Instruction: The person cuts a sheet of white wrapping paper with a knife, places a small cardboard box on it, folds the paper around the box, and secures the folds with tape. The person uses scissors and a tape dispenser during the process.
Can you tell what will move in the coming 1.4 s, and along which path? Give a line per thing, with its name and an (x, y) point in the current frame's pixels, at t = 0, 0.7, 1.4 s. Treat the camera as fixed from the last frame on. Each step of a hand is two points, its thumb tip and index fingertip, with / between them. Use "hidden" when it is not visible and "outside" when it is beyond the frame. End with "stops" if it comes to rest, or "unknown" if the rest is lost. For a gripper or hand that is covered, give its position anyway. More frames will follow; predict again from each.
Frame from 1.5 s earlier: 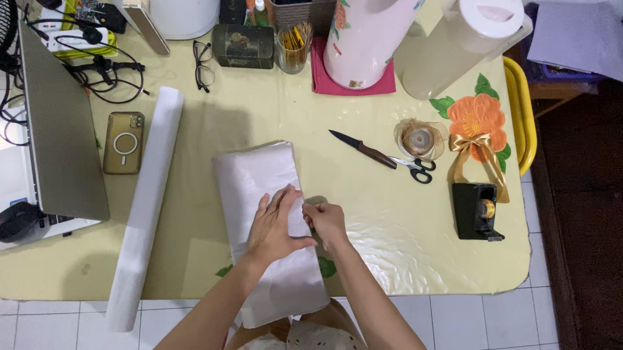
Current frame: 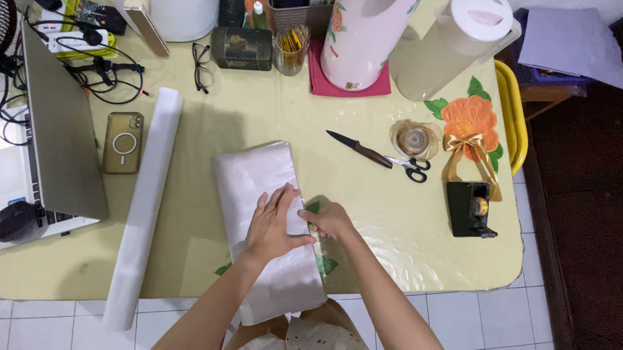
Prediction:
left hand: (313, 244)/(293, 188) (298, 239)/(292, 186) (300, 246)/(296, 189)
right hand: (298, 216)/(318, 228) (294, 230)/(299, 204) (303, 224)/(302, 206)

